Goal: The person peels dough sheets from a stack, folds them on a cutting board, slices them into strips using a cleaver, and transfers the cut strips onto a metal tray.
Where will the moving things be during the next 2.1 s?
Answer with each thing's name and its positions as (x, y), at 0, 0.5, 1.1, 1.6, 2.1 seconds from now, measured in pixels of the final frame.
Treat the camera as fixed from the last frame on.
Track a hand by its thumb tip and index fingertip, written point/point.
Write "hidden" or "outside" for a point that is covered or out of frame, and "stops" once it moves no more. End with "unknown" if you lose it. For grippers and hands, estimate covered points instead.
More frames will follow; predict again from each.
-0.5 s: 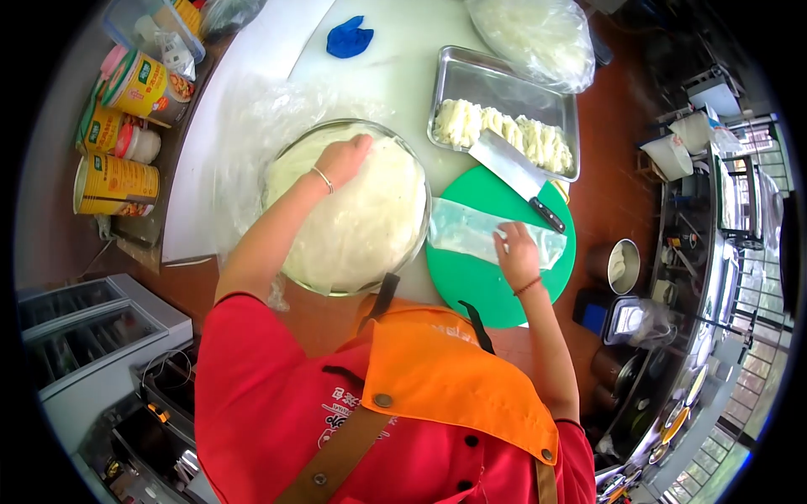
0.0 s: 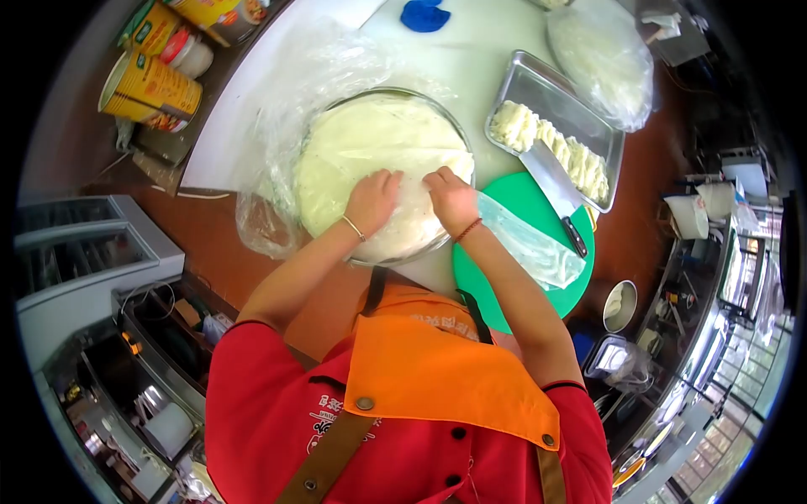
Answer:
thin white dough sheet: (385, 176) (379, 190) (391, 174) (412, 222) (566, 265)
left hand: (395, 196)/(398, 182) (318, 208)/(326, 201) (330, 180)/(323, 170) (357, 196)/(354, 196) (493, 247)/(492, 240)
right hand: (433, 188)/(428, 182) (439, 225)/(434, 213) (455, 184)/(460, 177) (466, 243)/(464, 241) (606, 313)/(607, 311)

